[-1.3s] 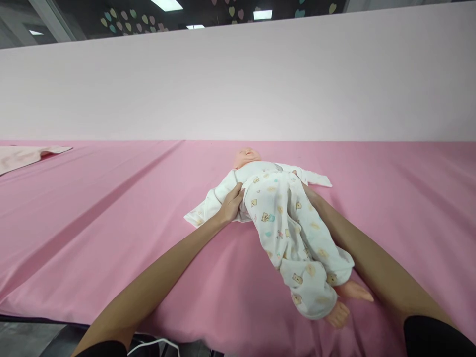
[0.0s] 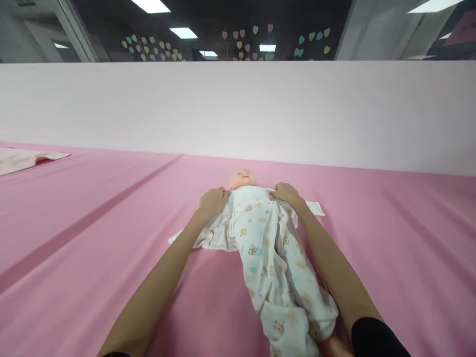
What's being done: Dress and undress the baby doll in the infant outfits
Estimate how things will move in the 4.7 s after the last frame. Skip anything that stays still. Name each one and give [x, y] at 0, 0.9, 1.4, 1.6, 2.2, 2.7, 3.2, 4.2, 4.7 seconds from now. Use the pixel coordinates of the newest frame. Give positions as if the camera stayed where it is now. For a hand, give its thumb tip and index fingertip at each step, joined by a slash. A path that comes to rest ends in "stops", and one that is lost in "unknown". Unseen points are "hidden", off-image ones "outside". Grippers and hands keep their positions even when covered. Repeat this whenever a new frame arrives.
white printed baby shirt: [225, 220] [227, 210] [249, 218] [252, 213] [256, 211] [251, 208] stops
left hand: [229, 191]/[227, 196] [224, 186]/[222, 186] [248, 194]/[252, 190] [248, 195]/[250, 190] [254, 189]/[255, 189] [251, 191]/[253, 185] [251, 193]/[253, 184] [254, 189]/[252, 184] [254, 192]/[255, 187]
right hand: [271, 193]/[274, 194] [285, 180]/[279, 173] [252, 193]/[253, 193] [261, 193]/[257, 193] [258, 187]/[259, 191] [255, 190]/[253, 191] [256, 190]/[252, 191] [254, 193]/[253, 193] [257, 192]/[263, 192]

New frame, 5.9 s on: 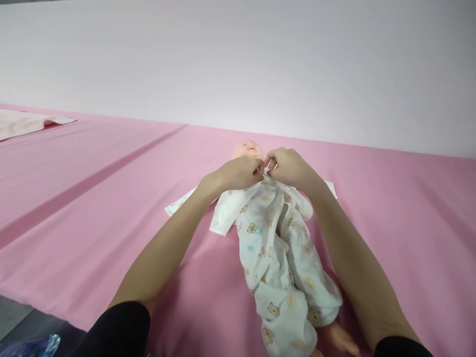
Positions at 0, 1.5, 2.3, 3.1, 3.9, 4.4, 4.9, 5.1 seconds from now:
white printed baby shirt: [254, 189] [255, 186] [256, 186] [257, 187] [264, 178] [263, 174] [267, 181] [266, 181]
left hand: [260, 176]/[258, 181] [261, 178]/[264, 164] [262, 179]/[266, 163] [256, 181]/[266, 168] [247, 193]/[256, 192] [244, 198]/[252, 197] [260, 204]/[263, 203] [263, 197]/[266, 196]
right hand: [274, 173]/[265, 168] [268, 175]/[258, 168] [267, 180]/[259, 171] [268, 178]/[265, 176] [285, 195]/[291, 195] [281, 184]/[289, 188] [279, 192]/[290, 195] [275, 192]/[283, 196]

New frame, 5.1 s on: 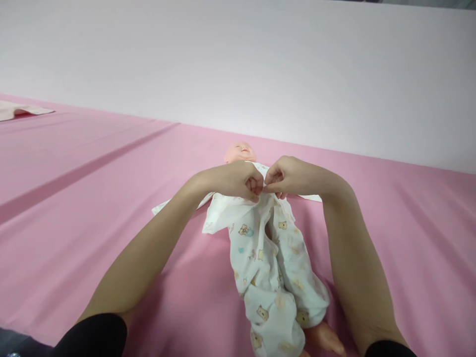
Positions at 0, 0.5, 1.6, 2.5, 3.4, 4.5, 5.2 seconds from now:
white printed baby shirt: [259, 183] [255, 193] [256, 201] [254, 200] [253, 199] [254, 198] [256, 193]
left hand: [255, 199]/[259, 198] [259, 188]/[262, 178] [259, 199]/[264, 185] unknown
right hand: [267, 194]/[275, 199] [268, 191]/[269, 197] [271, 202]/[264, 198] [267, 196]/[263, 197] [264, 194]/[258, 195] [265, 189]/[264, 191] [265, 180]/[262, 181]

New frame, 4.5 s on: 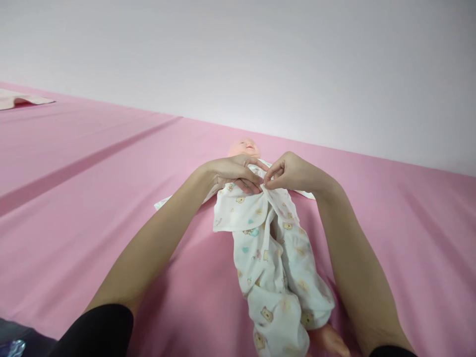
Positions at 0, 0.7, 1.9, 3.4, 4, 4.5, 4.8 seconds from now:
left hand: [267, 184]/[272, 172] [265, 180]/[265, 168] [265, 190]/[269, 171] [260, 194]/[268, 183] [268, 192]/[272, 178] [262, 192]/[272, 177] [261, 191]/[268, 176]
right hand: [271, 188]/[270, 190] [271, 179]/[268, 180] [268, 191]/[273, 193] [272, 192]/[271, 193] [273, 192]/[272, 193] [273, 191]/[268, 192] [273, 189]/[274, 193]

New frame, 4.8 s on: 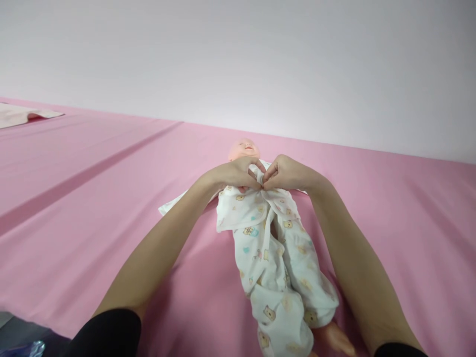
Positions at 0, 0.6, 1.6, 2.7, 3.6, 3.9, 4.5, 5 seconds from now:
white printed baby shirt: [260, 195] [254, 195] [253, 186] [254, 190] [254, 189] [244, 185] [241, 192] [239, 194]
left hand: [260, 192]/[267, 176] [259, 191]/[269, 171] [261, 188]/[263, 175] [261, 191]/[265, 177] [258, 200]/[247, 202] [252, 219]/[246, 220] [261, 235]/[250, 238] [256, 244]/[244, 247]
right hand: [271, 189]/[272, 193] [269, 183]/[269, 184] [265, 188]/[271, 189] [266, 187]/[271, 188] [261, 186]/[263, 190] [269, 212]/[265, 197] [276, 228]/[269, 236] [247, 151]/[244, 146]

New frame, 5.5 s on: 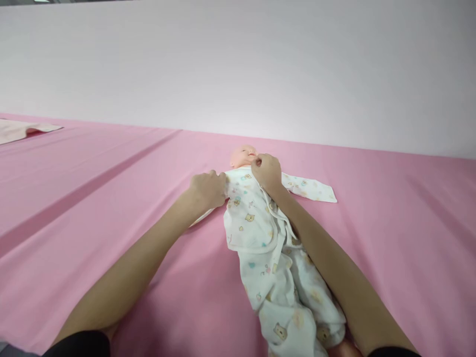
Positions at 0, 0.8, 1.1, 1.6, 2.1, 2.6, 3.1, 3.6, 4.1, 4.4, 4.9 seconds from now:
left hand: [229, 192]/[224, 184] [222, 188]/[229, 171] [225, 200]/[225, 180] [218, 212]/[220, 190] [213, 199]/[219, 186] [258, 162]/[254, 165] [263, 165]/[258, 167] [258, 172]/[262, 172] [259, 172]/[263, 172] [257, 170]/[261, 164] [254, 171]/[261, 162]
right hand: [258, 162]/[254, 167] [282, 186]/[277, 187] [298, 222]/[289, 227] [306, 234]/[304, 251] [313, 217]/[308, 209] [264, 166]/[256, 168] [267, 172]/[261, 170] [267, 172]/[264, 171] [267, 172]/[264, 168] [264, 170]/[263, 166] [262, 168]/[264, 163]

